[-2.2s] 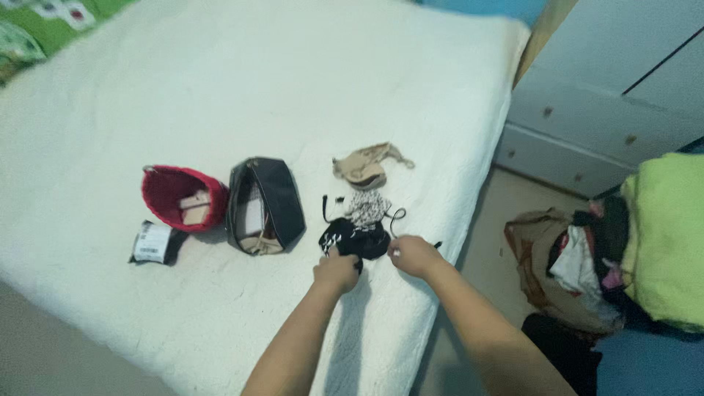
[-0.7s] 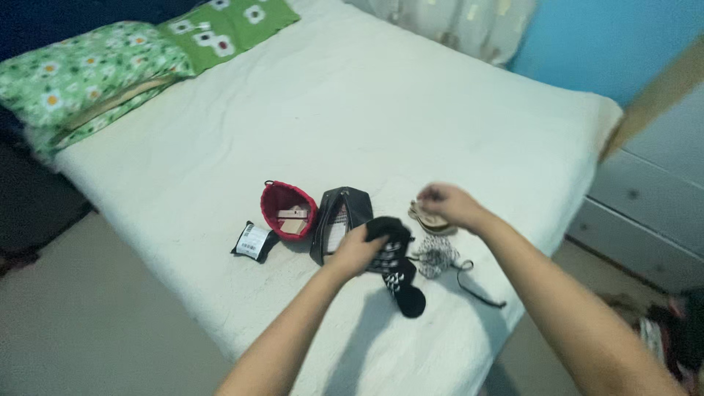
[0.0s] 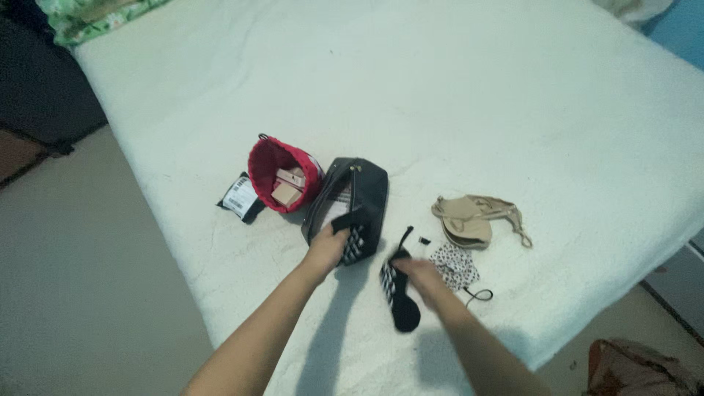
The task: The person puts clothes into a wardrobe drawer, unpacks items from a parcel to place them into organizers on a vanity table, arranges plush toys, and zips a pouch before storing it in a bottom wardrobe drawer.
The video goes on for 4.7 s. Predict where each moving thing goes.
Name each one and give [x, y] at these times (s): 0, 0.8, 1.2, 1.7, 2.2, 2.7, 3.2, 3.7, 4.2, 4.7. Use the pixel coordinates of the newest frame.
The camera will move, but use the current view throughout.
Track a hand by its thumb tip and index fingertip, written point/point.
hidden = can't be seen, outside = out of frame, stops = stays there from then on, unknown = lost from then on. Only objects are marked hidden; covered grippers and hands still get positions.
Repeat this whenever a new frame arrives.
black sock with white pattern: [397, 289] [399, 205] [406, 177] [402, 205] [368, 235] hidden hidden hidden hidden [407, 224]
white spotted underwear: [453, 267] [453, 267] [453, 267] [453, 267] [438, 256] [420, 233] [411, 233] [414, 228] [407, 191] [371, 230]
left hand: [346, 231]/[350, 230] [375, 173]/[402, 191] [390, 147]/[409, 162] [401, 192]/[395, 195] [361, 225]/[363, 222] [379, 210]/[392, 210] [376, 208]/[393, 209] [381, 202]/[403, 223] [363, 189]/[389, 190] [370, 204]/[393, 209]
right hand: [397, 266]/[394, 266] [417, 194]/[411, 192] [417, 221]/[421, 197] [423, 209]/[420, 191] [452, 240]/[444, 235] [467, 177]/[442, 177] [444, 190]/[434, 203] [449, 189]/[440, 185] [469, 170]/[471, 166] [358, 282]/[350, 245]

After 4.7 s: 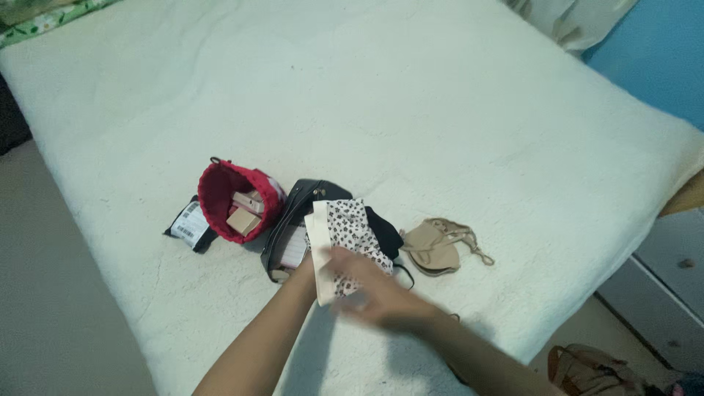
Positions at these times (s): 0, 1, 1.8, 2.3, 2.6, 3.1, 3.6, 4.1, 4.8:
black sock with white pattern: [384, 235] [355, 235] hidden hidden hidden hidden hidden hidden hidden
white spotted underwear: [345, 244] [319, 249] [461, 379] outside outside outside [658, 314] [654, 327] [665, 375]
beige bra: [436, 246] [450, 210] [535, 316] outside outside outside outside outside outside
white upper wardrobe drawer: [676, 255] [676, 255] [676, 255] [676, 255] [676, 255] outside [700, 345] outside [664, 368]
left hand: [345, 215]/[369, 220] [310, 225]/[335, 230] [432, 184]/[496, 205] outside outside outside/[699, 312] [668, 320]/[640, 303] [659, 328]/[652, 316] outside/[660, 383]
right hand: [332, 304]/[324, 262] [481, 216]/[468, 205] [556, 257]/[559, 213] outside outside outside outside outside outside

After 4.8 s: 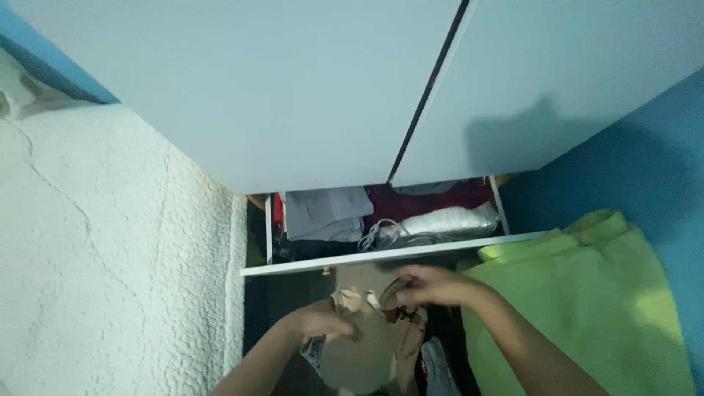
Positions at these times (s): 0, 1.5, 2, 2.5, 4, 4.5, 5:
white spotted underwear: [313, 350] [384, 201] hidden hidden hidden hidden [371, 208]
beige bra: [356, 346] [402, 224] [385, 223] stops
black bra strap: outside outside outside outside hidden [394, 242] [386, 236]
black bra strap: outside outside outside outside [182, 323] [415, 225] [427, 238]
white upper wardrobe drawer: [391, 251] [391, 251] [391, 251] [391, 251] [391, 251] [391, 251] [391, 275]
left hand: [354, 335]/[356, 311] [380, 246]/[380, 227] [250, 258]/[248, 236] outside [172, 339]/[174, 320] [372, 264]/[373, 245] [335, 287]/[335, 274]
right hand: [400, 298]/[399, 280] [410, 241]/[410, 211] [297, 228]/[305, 208] outside [195, 306]/[207, 294] [435, 237]/[435, 215] [443, 272]/[443, 270]

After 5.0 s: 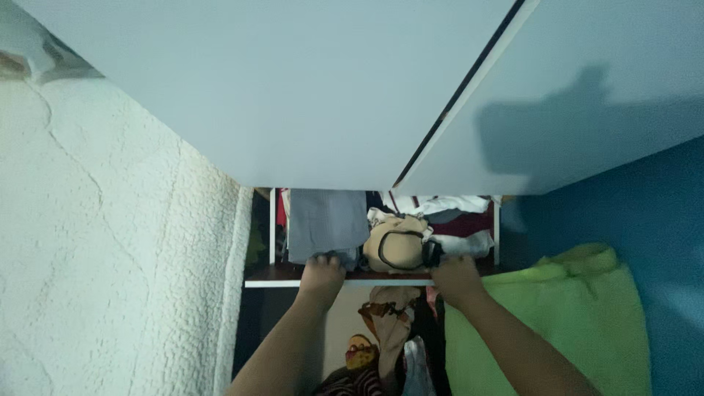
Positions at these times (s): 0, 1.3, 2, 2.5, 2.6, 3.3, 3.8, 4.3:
white upper wardrobe drawer: [387, 282] [397, 224] [350, 216] stops
left hand: [334, 286]/[334, 274] [314, 230]/[302, 238] [265, 295]/[258, 275] outside unknown
right hand: [438, 286]/[438, 283] [443, 227]/[451, 229] [412, 253]/[415, 246] outside outside outside outside outside

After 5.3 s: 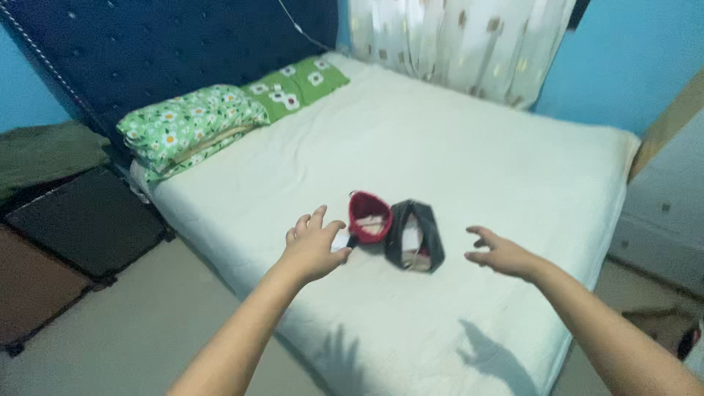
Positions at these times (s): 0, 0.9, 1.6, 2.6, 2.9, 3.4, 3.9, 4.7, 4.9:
black parcel bag with white label: [342, 239] [342, 239] [355, 267] [433, 200] [457, 178] [466, 149] [476, 139] [463, 140] [477, 155]
left hand: [345, 255]/[342, 226] [350, 237]/[350, 235] [368, 280]/[371, 261] [437, 200]/[429, 200] [452, 179]/[455, 167] [465, 142]/[469, 137] [472, 139]/[487, 121] [492, 114]/[497, 124] [490, 123]/[495, 129]
right hand: [465, 258]/[468, 231] [448, 258]/[451, 261] [453, 254]/[465, 254] [432, 208]/[448, 210] [477, 186]/[470, 188] [514, 155]/[529, 160] [490, 139]/[512, 128] [504, 113]/[499, 117] [501, 118]/[494, 124]

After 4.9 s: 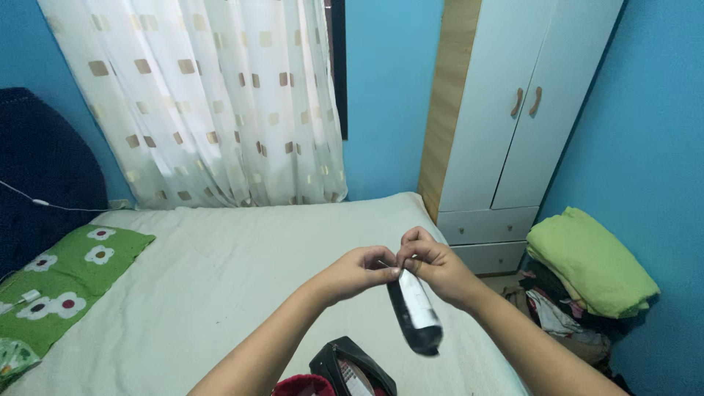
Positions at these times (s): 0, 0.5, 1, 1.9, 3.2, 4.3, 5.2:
black parcel bag with white label: [415, 308] [406, 314] [401, 289] [402, 279] [401, 274] [482, 235] outside
bubble-wrapped colorful packet: hidden hidden hidden hidden [390, 266] [488, 281] hidden
left hand: [400, 272]/[401, 271] [390, 282]/[392, 278] [397, 263]/[396, 258] [388, 264]/[387, 258] [405, 276]/[388, 263] [463, 280]/[458, 261] outside
right hand: [403, 263]/[401, 270] [417, 277]/[420, 286] [405, 263]/[409, 267] [404, 267]/[410, 281] [412, 266]/[413, 276] [527, 291]/[522, 260] unknown

